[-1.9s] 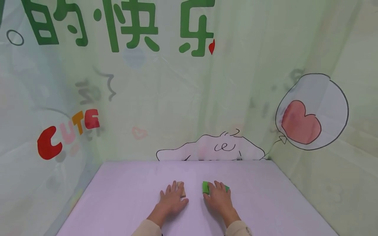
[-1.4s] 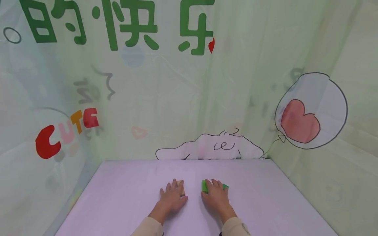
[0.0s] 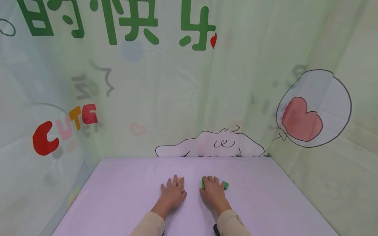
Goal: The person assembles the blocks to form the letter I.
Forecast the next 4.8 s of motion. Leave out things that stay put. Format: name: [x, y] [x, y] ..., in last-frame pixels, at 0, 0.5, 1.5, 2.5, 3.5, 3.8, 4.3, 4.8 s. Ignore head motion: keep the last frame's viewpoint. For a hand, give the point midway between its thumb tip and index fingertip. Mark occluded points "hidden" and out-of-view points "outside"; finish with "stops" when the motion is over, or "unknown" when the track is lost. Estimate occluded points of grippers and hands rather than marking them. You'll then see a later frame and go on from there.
light green rectangular block: [204, 184] [204, 184] [203, 185] [201, 189] [200, 192] [199, 193] [199, 195] [198, 198]
right hand: [210, 183] [211, 184] [210, 184] [207, 187] [205, 191] [205, 191] [204, 194] [203, 197]

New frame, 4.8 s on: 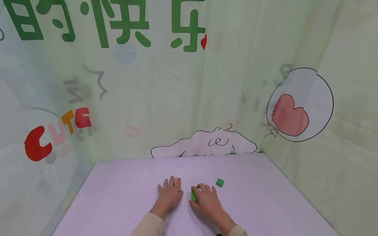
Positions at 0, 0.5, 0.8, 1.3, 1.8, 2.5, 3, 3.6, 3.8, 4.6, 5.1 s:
light green rectangular block: [194, 196] [194, 198] [193, 200] [193, 202] [194, 205] [193, 209] [194, 211] [194, 214] [195, 215] stops
right hand: [199, 194] [199, 197] [198, 198] [198, 201] [198, 203] [197, 208] [198, 211] [199, 215] [199, 216] [198, 218] [199, 219]

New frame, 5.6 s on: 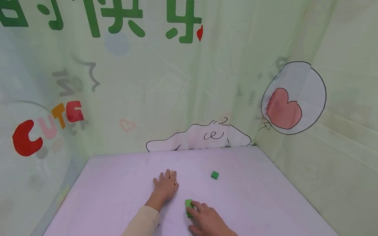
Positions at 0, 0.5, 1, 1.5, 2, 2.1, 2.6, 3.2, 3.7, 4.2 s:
natural wood rectangular block: [173, 177] [174, 177] [176, 176] [178, 178] [183, 180] [183, 181] [185, 182] [190, 187] [189, 188] [189, 190]
left hand: [186, 177] [186, 177] [187, 176] [190, 178] [194, 180] [194, 180] [195, 182] [201, 186] stops

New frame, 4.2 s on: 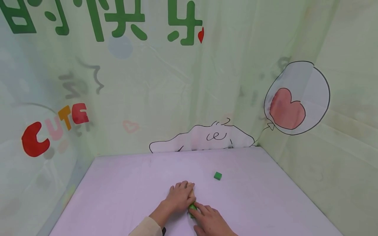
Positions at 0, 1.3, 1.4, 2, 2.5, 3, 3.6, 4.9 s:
right hand: [198, 219] [199, 219] [199, 219] [198, 219] [198, 219] [201, 218] [201, 219] [207, 208]

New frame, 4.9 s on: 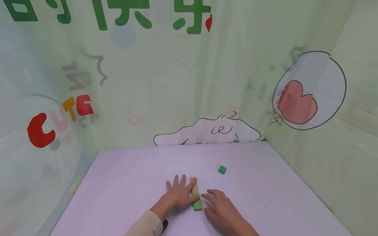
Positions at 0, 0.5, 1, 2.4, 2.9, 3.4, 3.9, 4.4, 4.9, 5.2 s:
right hand: [211, 203] [217, 194] [219, 189] [223, 183] [224, 181] [226, 180] [227, 180] [227, 179] stops

